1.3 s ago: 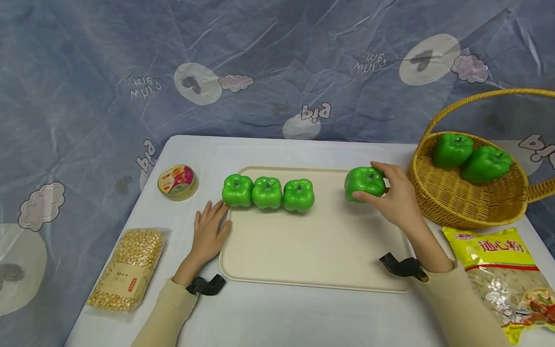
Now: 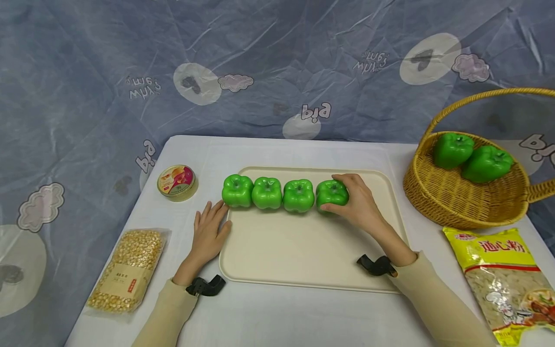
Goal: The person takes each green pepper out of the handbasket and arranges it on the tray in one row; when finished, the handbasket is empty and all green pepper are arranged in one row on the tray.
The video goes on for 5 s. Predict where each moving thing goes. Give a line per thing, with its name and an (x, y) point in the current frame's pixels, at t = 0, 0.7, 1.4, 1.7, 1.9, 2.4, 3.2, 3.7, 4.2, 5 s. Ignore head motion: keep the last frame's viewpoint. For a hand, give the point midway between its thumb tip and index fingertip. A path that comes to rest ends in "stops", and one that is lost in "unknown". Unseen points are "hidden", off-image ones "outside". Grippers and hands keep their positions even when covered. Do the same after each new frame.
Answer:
right hand: (334, 191) (332, 192) (335, 193) (345, 189) (367, 180) (460, 142) (498, 108) (481, 120) (474, 126) (465, 136)

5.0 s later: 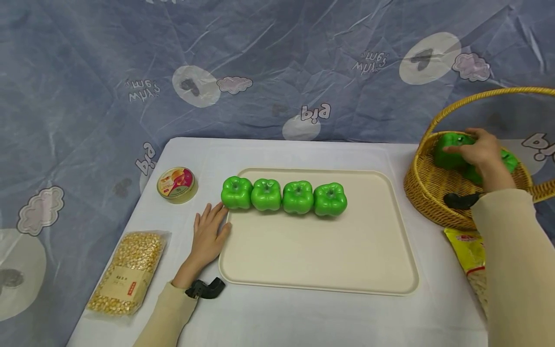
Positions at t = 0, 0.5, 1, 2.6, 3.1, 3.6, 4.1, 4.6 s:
green bell pepper: (453, 151) (452, 151) (455, 148) (445, 168) (399, 184) (371, 192) (363, 197) (362, 199)
right hand: (466, 135) (467, 138) (469, 133) (463, 160) (411, 178) (381, 187) (370, 192) (368, 194)

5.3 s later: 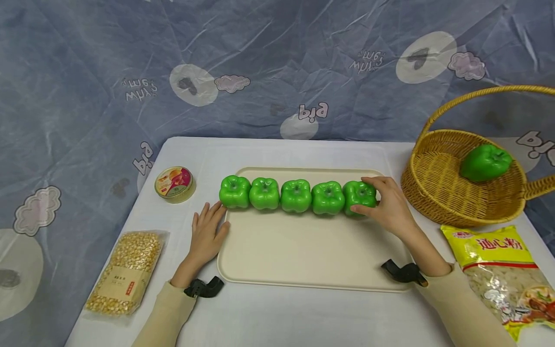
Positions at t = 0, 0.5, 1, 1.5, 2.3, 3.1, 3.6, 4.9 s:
right hand: (364, 194) (364, 194) (368, 188) (412, 173) (526, 121) (527, 130) (520, 137) (503, 151)

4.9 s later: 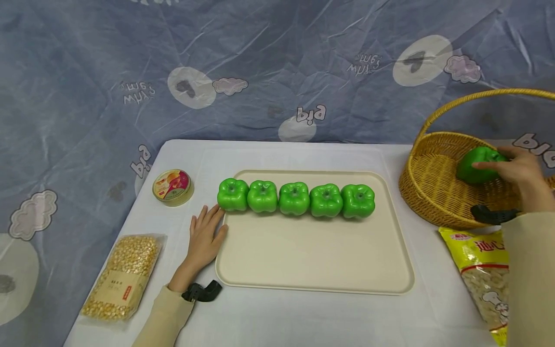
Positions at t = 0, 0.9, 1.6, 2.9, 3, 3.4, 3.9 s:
green bell pepper: (480, 165) (479, 164) (479, 157) (404, 195) (398, 197) (390, 202) hidden
right hand: (499, 153) (493, 151) (502, 145) (415, 191) (410, 193) (398, 198) unknown

